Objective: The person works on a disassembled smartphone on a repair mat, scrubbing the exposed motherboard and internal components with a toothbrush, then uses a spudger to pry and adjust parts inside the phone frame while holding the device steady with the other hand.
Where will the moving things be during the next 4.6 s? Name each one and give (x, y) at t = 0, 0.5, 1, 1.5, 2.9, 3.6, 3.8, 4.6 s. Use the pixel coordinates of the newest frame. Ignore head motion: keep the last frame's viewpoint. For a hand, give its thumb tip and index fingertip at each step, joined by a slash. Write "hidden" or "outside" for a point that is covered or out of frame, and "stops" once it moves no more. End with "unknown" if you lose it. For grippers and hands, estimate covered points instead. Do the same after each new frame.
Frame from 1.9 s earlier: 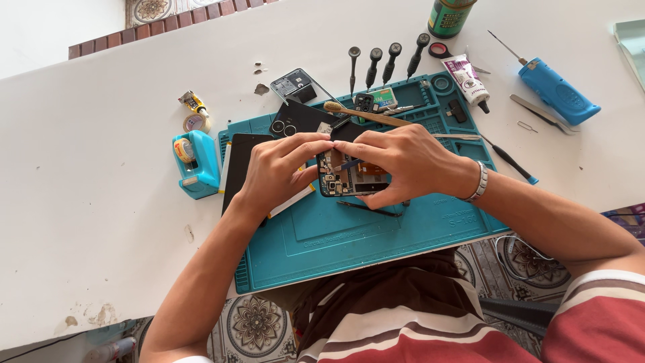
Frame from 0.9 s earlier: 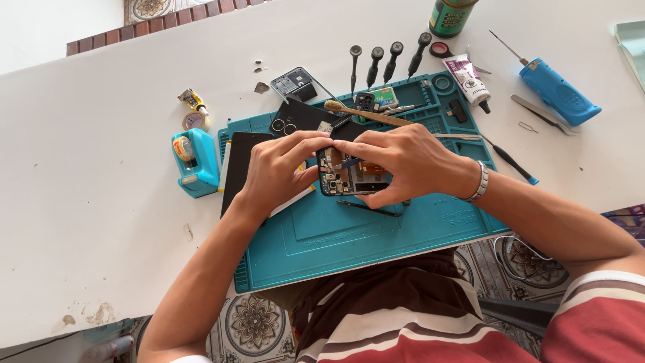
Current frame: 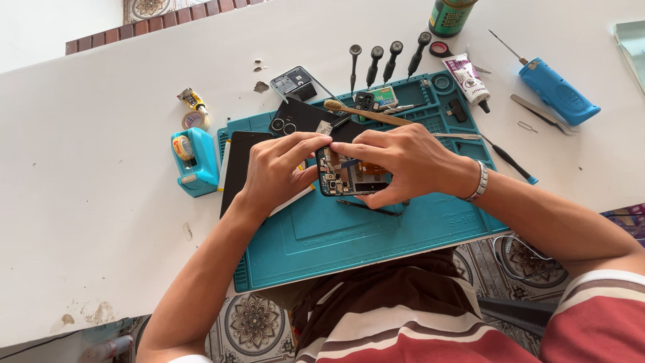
right hand: (363, 197)/(334, 145) (363, 201)/(329, 150) (361, 202)/(335, 138) (362, 203)/(332, 147) (364, 201)/(347, 147) (365, 202)/(352, 149) (365, 202)/(351, 151) (364, 201)/(344, 152)

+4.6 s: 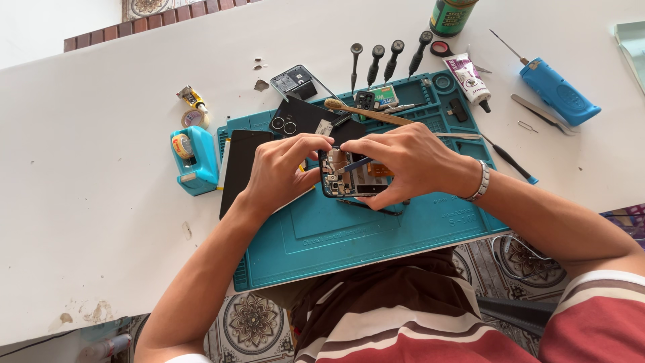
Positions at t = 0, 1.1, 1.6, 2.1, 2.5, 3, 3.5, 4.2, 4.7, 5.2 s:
disassembled smartphone with exposed motherboard: (363, 173) (361, 173) (362, 176) (363, 175) (363, 176) (364, 177) (365, 179) (369, 187) stops
left hand: (337, 170)/(326, 146) (337, 170)/(331, 141) (337, 171)/(328, 144) (338, 171)/(328, 144) (338, 173)/(327, 149) (339, 174)/(331, 147) (339, 174)/(330, 148) (342, 184)/(325, 168) (341, 185)/(325, 170) (339, 177)/(327, 168)
right hand: (364, 200)/(344, 151) (363, 201)/(333, 145) (364, 202)/(329, 147) (366, 202)/(330, 147) (365, 204)/(332, 149) (367, 205)/(331, 150) (369, 206)/(334, 155) (395, 210)/(338, 177) stops

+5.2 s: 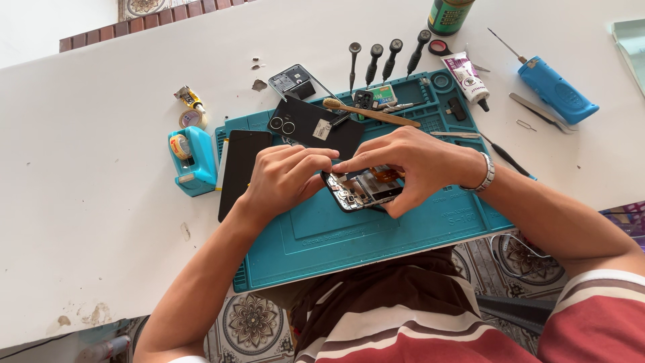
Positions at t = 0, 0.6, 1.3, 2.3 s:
left hand: (338, 177)/(326, 167) (331, 163)/(321, 158) (331, 159)/(318, 150) (333, 166)/(319, 155)
right hand: (392, 208)/(337, 173) (378, 197)/(333, 162) (368, 194)/(337, 150) (372, 200)/(332, 158)

